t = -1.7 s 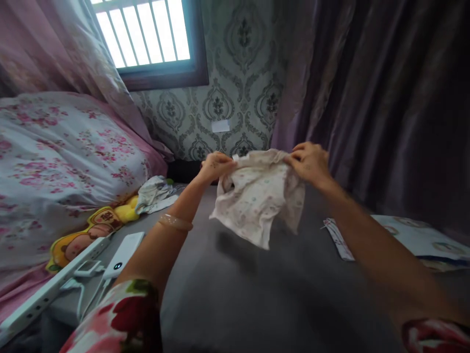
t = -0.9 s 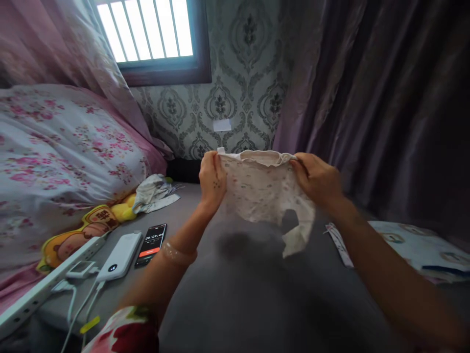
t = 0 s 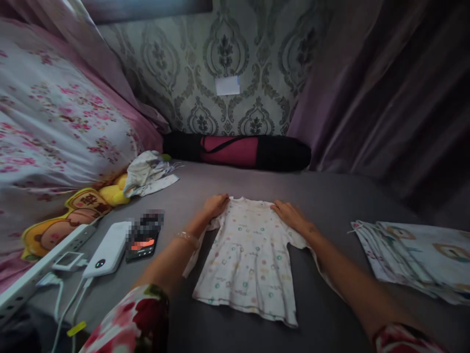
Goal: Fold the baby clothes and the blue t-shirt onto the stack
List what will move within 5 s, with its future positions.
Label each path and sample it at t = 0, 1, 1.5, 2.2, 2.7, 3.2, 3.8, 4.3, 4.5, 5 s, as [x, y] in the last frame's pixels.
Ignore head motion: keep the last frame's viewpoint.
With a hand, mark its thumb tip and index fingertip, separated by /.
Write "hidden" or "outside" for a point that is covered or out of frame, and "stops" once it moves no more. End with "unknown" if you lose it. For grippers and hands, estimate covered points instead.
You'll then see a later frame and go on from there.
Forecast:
white patterned long-sleeve baby shirt: [248, 255] [248, 231] [246, 228] [245, 222] stops
left hand: [229, 200]/[228, 202] [244, 187]/[242, 191] [243, 186]/[238, 186] [279, 205]/[283, 203] [281, 207]/[282, 202] [282, 208]/[283, 202] [287, 212]/[287, 203] [290, 217]/[289, 205] [284, 218]/[287, 205] [292, 217]/[290, 205]
right hand: [272, 208]/[274, 210] [260, 189]/[263, 190] [261, 187]/[264, 188] [316, 242]/[325, 247] [320, 242]/[328, 247] [327, 243]/[330, 246] [347, 224]/[346, 217] [321, 217]/[317, 214] [283, 208]/[285, 200] [321, 226]/[324, 218]

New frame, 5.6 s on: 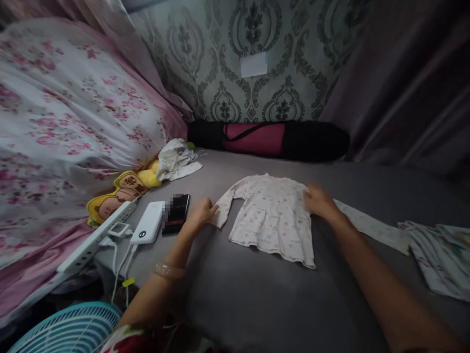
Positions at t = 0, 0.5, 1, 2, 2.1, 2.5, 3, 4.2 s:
left hand: [216, 206]/[212, 206] [205, 187]/[202, 190] [198, 184]/[200, 182] [233, 216]/[229, 222] [233, 226]/[228, 232] [235, 235]/[229, 239] [231, 235]/[235, 235] [326, 271]/[320, 272]
right hand: [305, 194]/[302, 190] [247, 184]/[246, 178] [239, 188]/[245, 179] [319, 237]/[322, 249] [308, 249]/[316, 262] [307, 259]/[314, 268] [321, 261]/[310, 249] [320, 214]/[312, 213]

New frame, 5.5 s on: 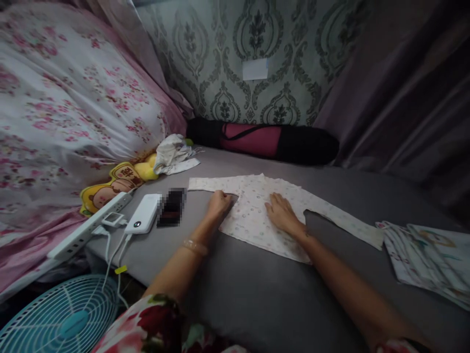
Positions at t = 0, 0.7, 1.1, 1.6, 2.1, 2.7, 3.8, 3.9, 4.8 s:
left hand: [232, 195]/[229, 201] [233, 184]/[232, 183] [232, 185]/[232, 184] [259, 211]/[258, 202] [249, 226]/[250, 210] unknown
right hand: [266, 205]/[269, 196] [233, 208]/[238, 195] [228, 218]/[233, 203] [274, 208]/[273, 198] [273, 245]/[270, 225] [283, 260]/[273, 256] [279, 189]/[286, 182] [277, 188]/[285, 182] [248, 183]/[254, 176]

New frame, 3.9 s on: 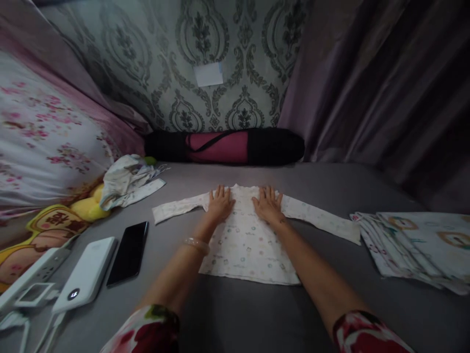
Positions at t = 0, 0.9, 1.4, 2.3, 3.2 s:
left hand: [234, 202]/[229, 191] [238, 237]/[223, 220] [235, 242]/[221, 222] [251, 253]/[247, 234] [256, 267]/[254, 238]
right hand: [253, 198]/[260, 189] [222, 198]/[228, 188] [222, 203]/[224, 194] [255, 236]/[255, 220] [333, 243]/[328, 247]

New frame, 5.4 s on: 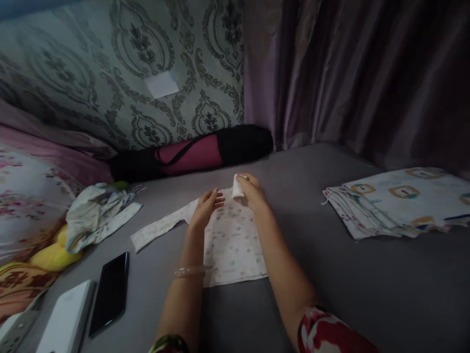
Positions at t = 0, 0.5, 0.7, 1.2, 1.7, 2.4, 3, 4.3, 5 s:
left hand: [218, 190]/[220, 191] [217, 198]/[215, 196] stops
right hand: [234, 175]/[233, 177] [249, 180]/[247, 181] [258, 195]/[258, 188] [264, 208]/[262, 205] [252, 188]/[253, 184] [244, 195]/[253, 185] [241, 193]/[249, 182] [238, 198]/[246, 187] [246, 194]/[253, 184]

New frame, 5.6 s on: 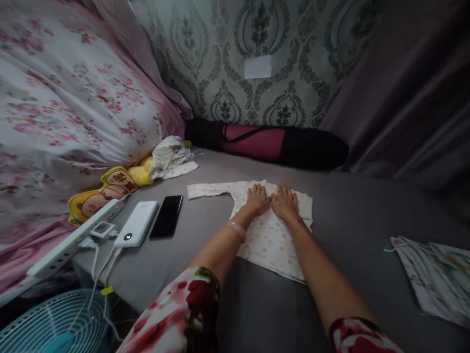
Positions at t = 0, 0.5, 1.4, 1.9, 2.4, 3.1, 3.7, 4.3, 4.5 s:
left hand: [270, 196]/[264, 187] [195, 185]/[192, 183] [193, 166]/[195, 166] [199, 157]/[200, 157] [235, 153]/[234, 156] [244, 173]/[247, 169] [245, 193]/[249, 183] [249, 189]/[253, 180] [259, 191]/[261, 183]
right hand: [274, 194]/[280, 187] [251, 194]/[257, 185] [239, 188]/[240, 183] [228, 189]/[238, 181] [240, 182]/[240, 176] [296, 181]/[278, 185] [288, 199]/[286, 195] [296, 194]/[292, 191] [264, 194]/[263, 185]

